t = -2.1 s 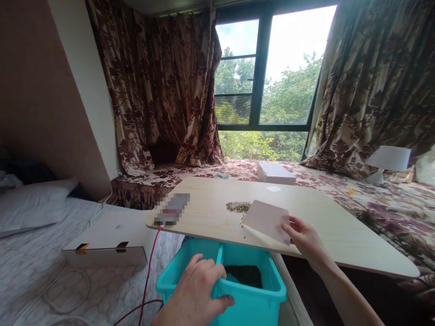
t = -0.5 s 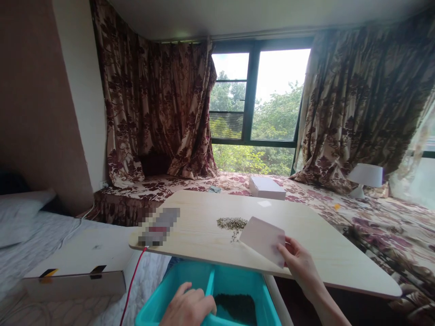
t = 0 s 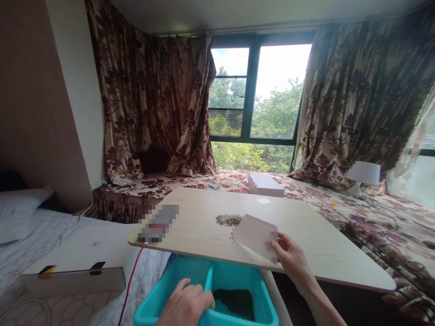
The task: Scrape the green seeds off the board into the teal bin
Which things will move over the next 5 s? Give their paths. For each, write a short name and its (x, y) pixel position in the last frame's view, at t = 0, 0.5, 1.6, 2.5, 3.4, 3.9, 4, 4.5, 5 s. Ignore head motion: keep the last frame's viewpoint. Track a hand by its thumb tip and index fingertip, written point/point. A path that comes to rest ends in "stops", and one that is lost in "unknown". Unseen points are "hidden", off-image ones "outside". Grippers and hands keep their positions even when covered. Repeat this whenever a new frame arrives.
translucent white plastic scraper: (256, 237) (258, 238) (255, 240) (252, 233) (250, 235) (253, 238) (253, 238) (247, 236) (238, 252)
teal two-compartment bin: (207, 297) (208, 297) (205, 299) (203, 300) (201, 299) (200, 299) (201, 299) (198, 300) (188, 298)
left hand: (206, 309)/(207, 309) (208, 313)/(206, 309) outside/(208, 310) outside/(207, 310) (207, 325)/(206, 308) (203, 325)/(204, 309) outside/(204, 310) (204, 323)/(202, 308) (191, 322)/(192, 307)
right hand: (270, 236)/(269, 232) (268, 239)/(268, 234) (268, 240)/(268, 236) (265, 234)/(264, 229) (264, 235)/(261, 230) (267, 239)/(265, 233) (266, 238)/(265, 232) (261, 237)/(259, 233) (252, 247)/(250, 244)

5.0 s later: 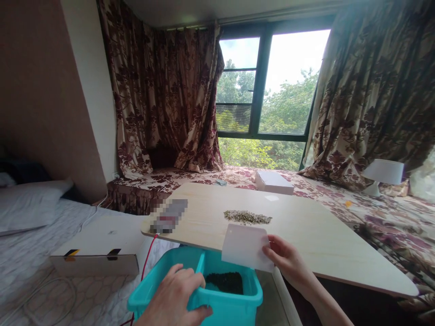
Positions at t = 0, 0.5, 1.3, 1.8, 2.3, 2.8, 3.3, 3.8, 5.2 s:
translucent white plastic scraper: (247, 246) (278, 236) (283, 235) (263, 251) (271, 231) (268, 233) (259, 233) (250, 234) (263, 223)
teal two-compartment bin: (198, 286) (216, 295) (251, 302) (256, 304) (256, 304) (256, 307) (250, 305) (249, 306) (209, 293)
pile of green seeds: (247, 217) (247, 217) (247, 217) (247, 217) (247, 217) (239, 219) stops
left hand: (202, 309)/(202, 294) outside/(221, 309) outside/(249, 321) outside/(256, 323) outside/(256, 325) outside/(257, 325) outside/(252, 322) outside/(253, 322) (215, 310)/(215, 303)
right hand: (261, 242)/(259, 239) (294, 242)/(293, 236) (295, 239)/(296, 233) (280, 253)/(275, 246) (281, 233)/(283, 230) (282, 238)/(280, 232) (269, 233)/(270, 231) (262, 233)/(262, 231) (277, 226)/(274, 221)

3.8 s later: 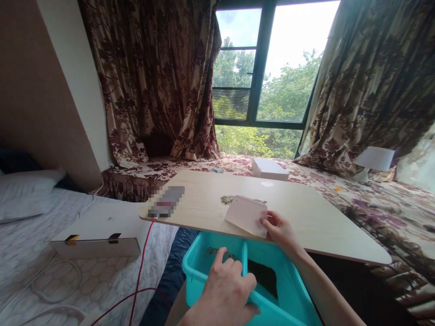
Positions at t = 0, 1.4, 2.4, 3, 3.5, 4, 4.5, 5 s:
translucent white plastic scraper: (247, 216) (259, 207) (259, 215) (250, 206) (245, 209) (242, 217) (208, 217) (277, 210)
teal two-compartment bin: (245, 278) (208, 269) (203, 269) (198, 268) (193, 265) (192, 266) (168, 265) (209, 268)
left hand: (257, 313)/(248, 291) (214, 283)/(214, 277) (208, 283)/(208, 276) (204, 279)/(203, 273) (198, 276)/(198, 271) (197, 277)/(197, 270) (175, 274)/(173, 268) (213, 296)/(210, 279)
right hand: (259, 215)/(259, 214) (272, 209)/(270, 205) (274, 215)/(272, 210) (264, 208)/(262, 204) (258, 210)/(257, 207) (256, 217)/(255, 214) (222, 215)/(220, 214) (290, 212)/(291, 210)

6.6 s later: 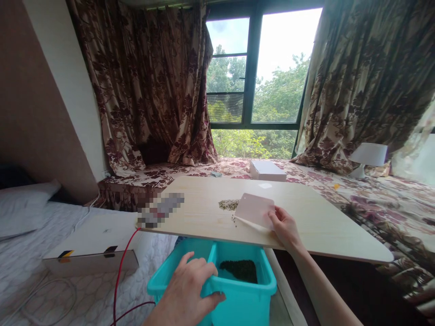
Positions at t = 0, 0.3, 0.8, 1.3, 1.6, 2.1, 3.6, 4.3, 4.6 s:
translucent white plastic scraper: (255, 211) (255, 212) (256, 214) (251, 214) (250, 213) (246, 213) (235, 216) (260, 211) (254, 209)
teal two-compartment bin: (212, 276) (212, 277) (209, 276) (208, 276) (207, 276) (204, 277) (196, 275) (219, 278) (215, 277)
left hand: (217, 294)/(216, 283) (217, 292)/(215, 283) (214, 293)/(212, 282) (215, 292)/(212, 281) (212, 290)/(211, 282) (210, 289)/(208, 281) (203, 287)/(202, 278) (222, 304)/(220, 287) (219, 305)/(218, 287)
right hand: (269, 210)/(266, 205) (268, 211)/(265, 206) (271, 213)/(266, 208) (266, 214)/(262, 209) (265, 212)/(261, 208) (261, 212)/(258, 208) (247, 214)/(247, 213) (273, 211)/(271, 207) (266, 209)/(264, 205)

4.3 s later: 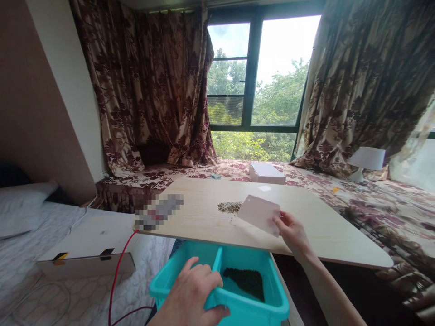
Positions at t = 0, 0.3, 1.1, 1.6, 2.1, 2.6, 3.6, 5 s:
translucent white plastic scraper: (259, 215) (253, 213) (251, 216) (249, 219) (241, 216) (246, 219) (256, 220) (268, 211)
teal two-compartment bin: (217, 283) (214, 282) (210, 280) (210, 281) (208, 280) (206, 279) (204, 279) (236, 278)
left hand: (220, 310)/(218, 293) (217, 312)/(216, 293) (214, 304)/(213, 289) (213, 303)/(213, 287) (213, 302)/(212, 290) (212, 302)/(209, 288) (211, 305)/(208, 289) (237, 288)/(235, 291)
right hand: (272, 215)/(271, 211) (265, 213)/(263, 209) (264, 214)/(261, 213) (263, 215)/(260, 214) (256, 215)/(253, 212) (260, 218)/(258, 215) (271, 221)/(270, 218) (281, 214)/(280, 211)

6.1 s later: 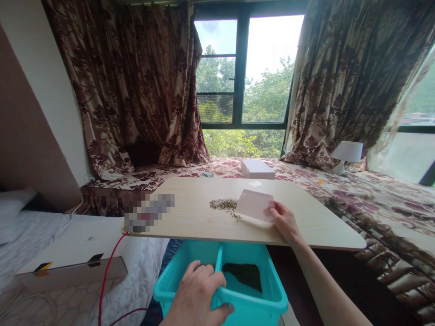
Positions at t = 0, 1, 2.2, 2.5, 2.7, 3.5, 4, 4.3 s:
right hand: (268, 207)/(265, 202) (276, 209)/(271, 204) (269, 208)/(265, 203) (270, 208)/(266, 204) (270, 209)/(266, 204) (277, 209)/(274, 204) (275, 209)/(271, 205) (274, 209)/(269, 204)

